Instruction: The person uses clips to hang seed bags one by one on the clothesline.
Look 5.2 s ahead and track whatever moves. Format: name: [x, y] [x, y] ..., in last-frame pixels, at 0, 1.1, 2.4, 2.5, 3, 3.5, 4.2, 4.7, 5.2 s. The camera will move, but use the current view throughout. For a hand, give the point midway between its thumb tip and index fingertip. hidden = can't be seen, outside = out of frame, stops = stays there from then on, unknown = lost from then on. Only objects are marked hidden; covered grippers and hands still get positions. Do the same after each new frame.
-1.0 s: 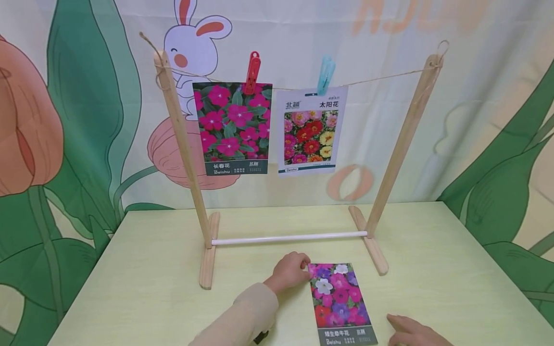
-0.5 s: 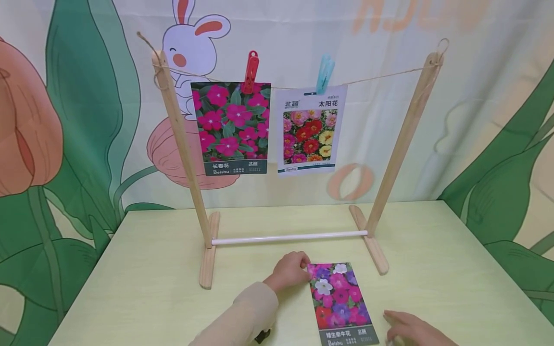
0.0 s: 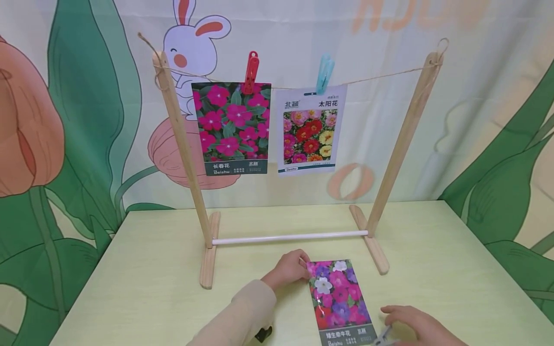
purple and pink petunia seed bag: [340, 301] [342, 293] [341, 265] [341, 263] [340, 258] [344, 246] [347, 233] [347, 225] [350, 211]
gray clip: [383, 335] [382, 316] [387, 274] [387, 271] [388, 259] [395, 241] [398, 215] [400, 200] [403, 184]
left hand: [301, 260] [304, 247] [305, 223] [305, 221] [306, 214] [310, 203] [313, 191] [314, 184] [315, 173]
right hand: [366, 314] [364, 295] [369, 259] [370, 257] [374, 246] [380, 230] [383, 208] [384, 197] [386, 181]

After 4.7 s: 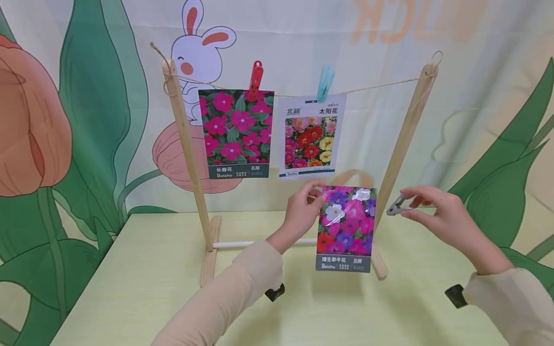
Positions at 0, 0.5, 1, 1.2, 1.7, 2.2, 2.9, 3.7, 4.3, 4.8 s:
purple and pink petunia seed bag: [346, 229] [349, 215] [351, 206] [353, 200] [354, 192] [356, 184] [361, 173] [366, 163] [368, 154] [370, 147]
gray clip: [397, 205] [401, 188] [403, 175] [404, 170] [403, 156] [404, 143] [407, 127] [408, 113] [409, 102] [412, 91]
left hand: [314, 188] [315, 178] [317, 169] [318, 165] [319, 157] [320, 149] [326, 140] [329, 130] [332, 123] [332, 117]
right hand: [382, 201] [384, 186] [386, 173] [387, 169] [388, 156] [388, 142] [392, 128] [395, 116] [395, 106] [397, 96]

